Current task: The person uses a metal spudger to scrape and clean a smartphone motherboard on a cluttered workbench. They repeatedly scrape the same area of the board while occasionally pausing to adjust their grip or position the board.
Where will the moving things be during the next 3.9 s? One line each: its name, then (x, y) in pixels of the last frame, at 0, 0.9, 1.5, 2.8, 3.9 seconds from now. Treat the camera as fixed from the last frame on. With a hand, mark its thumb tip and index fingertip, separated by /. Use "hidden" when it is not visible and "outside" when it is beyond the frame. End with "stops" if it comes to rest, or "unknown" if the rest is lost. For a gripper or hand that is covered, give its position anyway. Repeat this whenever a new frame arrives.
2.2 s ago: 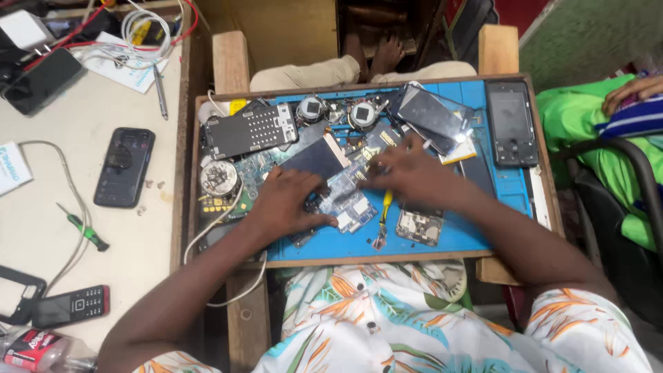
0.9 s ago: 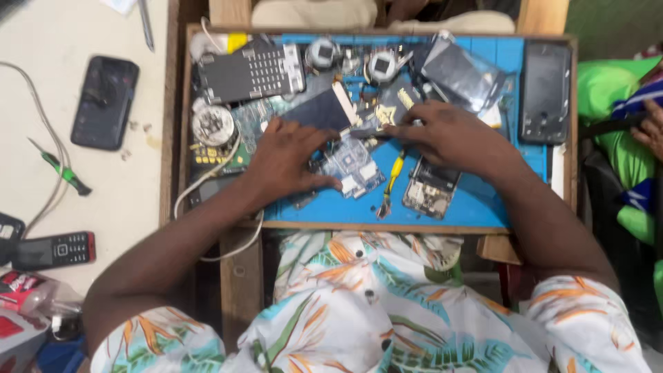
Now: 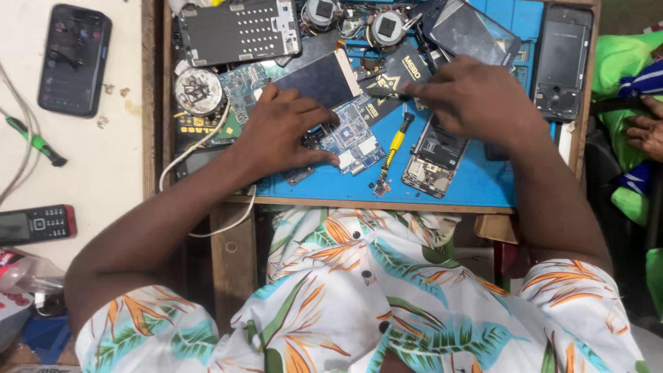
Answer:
dark metal spudger: (392, 92) (369, 110) (360, 130) (365, 164) (359, 139)
left hand: (333, 167)/(331, 122) (335, 170)/(327, 131) (335, 169)/(320, 133) (339, 173)/(323, 132) (338, 177)/(319, 143)
right hand: (427, 115)/(397, 96) (410, 134)/(381, 117) (403, 149)/(369, 131) (413, 156)/(386, 146) (406, 155)/(373, 138)

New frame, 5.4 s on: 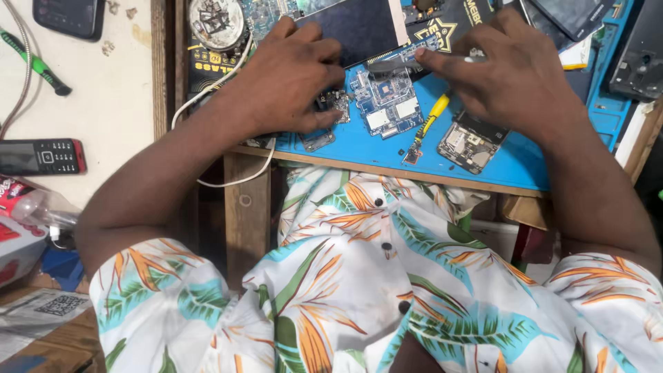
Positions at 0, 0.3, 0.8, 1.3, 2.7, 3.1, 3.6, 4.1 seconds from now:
dark metal spudger: (399, 65) (398, 57) (412, 58) (403, 85) (399, 67) (394, 71) (378, 78) (414, 48)
small phone circuit board: (331, 105) (337, 83) (388, 80) (384, 89) (385, 97) (389, 97) (388, 93) (403, 89)
left hand: (334, 117)/(332, 83) (342, 96)/(333, 74) (369, 94)/(378, 46) (371, 110)/(373, 57) (369, 115)/(371, 64) (371, 117)/(375, 62) (368, 112)/(372, 50) (370, 102)/(375, 43)
right hand: (449, 78)/(418, 61) (461, 76)/(427, 52) (461, 66)/(450, 51) (445, 87)/(424, 73) (448, 76)/(427, 61) (439, 73)/(415, 58) (437, 82)/(408, 65) (447, 65)/(422, 43)

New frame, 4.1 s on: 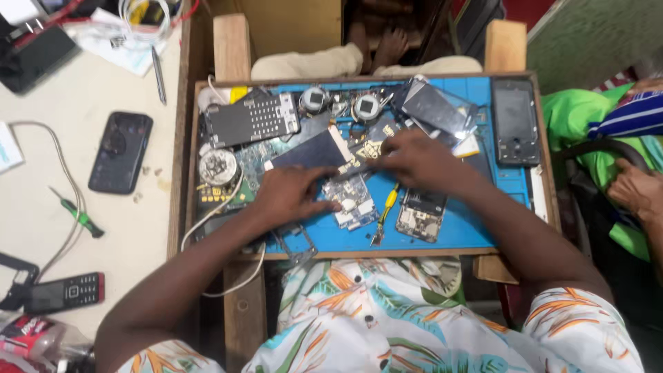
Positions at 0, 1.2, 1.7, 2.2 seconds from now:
right hand: (384, 177)/(363, 167) (390, 178)/(364, 169) (394, 174)/(370, 167) (399, 171)/(378, 164)

